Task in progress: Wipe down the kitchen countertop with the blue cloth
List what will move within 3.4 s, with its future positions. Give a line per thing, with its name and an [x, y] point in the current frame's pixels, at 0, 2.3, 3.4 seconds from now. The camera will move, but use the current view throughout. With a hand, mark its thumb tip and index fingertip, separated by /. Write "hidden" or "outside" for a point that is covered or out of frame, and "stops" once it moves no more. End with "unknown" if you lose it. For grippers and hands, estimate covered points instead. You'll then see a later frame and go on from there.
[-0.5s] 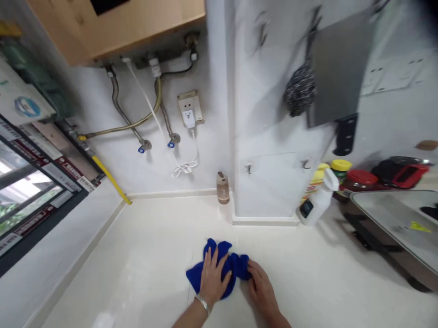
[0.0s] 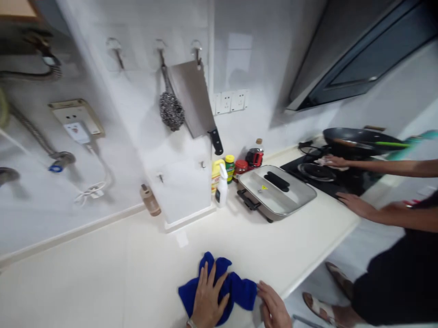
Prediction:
blue cloth: [216, 288] [275, 250] outside
left hand: [225, 292]/[227, 272] [280, 255]/[283, 242] outside
right hand: [265, 304]/[256, 294] [301, 300]/[290, 280] [260, 285]/[253, 278]

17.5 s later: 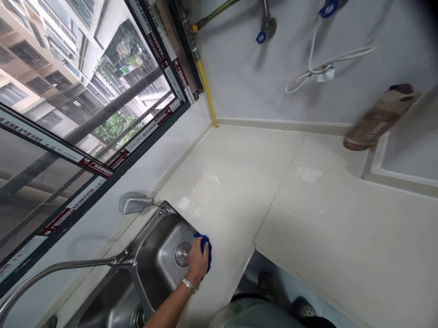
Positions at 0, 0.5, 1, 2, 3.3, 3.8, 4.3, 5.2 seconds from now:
blue cloth: [205, 250] [209, 237] [342, 240] [228, 178] [310, 242] [210, 193] [270, 232] [303, 226]
left hand: [204, 245]/[204, 240] [217, 245]/[216, 237] [364, 282]/[360, 267] [233, 186]/[231, 179] [293, 252]/[307, 252] [216, 202]/[216, 196] [268, 251]/[276, 246] [297, 220]/[298, 211]

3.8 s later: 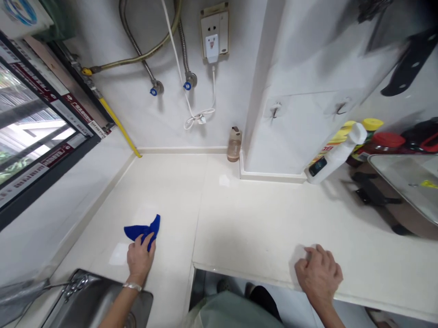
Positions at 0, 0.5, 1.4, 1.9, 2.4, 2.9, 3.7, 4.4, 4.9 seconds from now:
blue cloth: [144, 233] [205, 249] [220, 232] [212, 222] [256, 232] [268, 237] [205, 204] [254, 244] [246, 226]
left hand: [153, 241]/[152, 235] [207, 268]/[212, 259] [216, 229]/[215, 220] [199, 211]/[193, 199] [266, 247]/[264, 224] [275, 252]/[279, 233] [208, 205]/[199, 195] [261, 261]/[256, 236] [240, 234]/[242, 217]
right hand: [305, 261]/[308, 249] [305, 261]/[309, 250] [304, 257]/[307, 248] [304, 256]/[306, 248] [303, 257]/[305, 248] [308, 258]/[305, 247] [305, 258]/[302, 248] [293, 260]/[289, 247] [294, 261]/[290, 247]

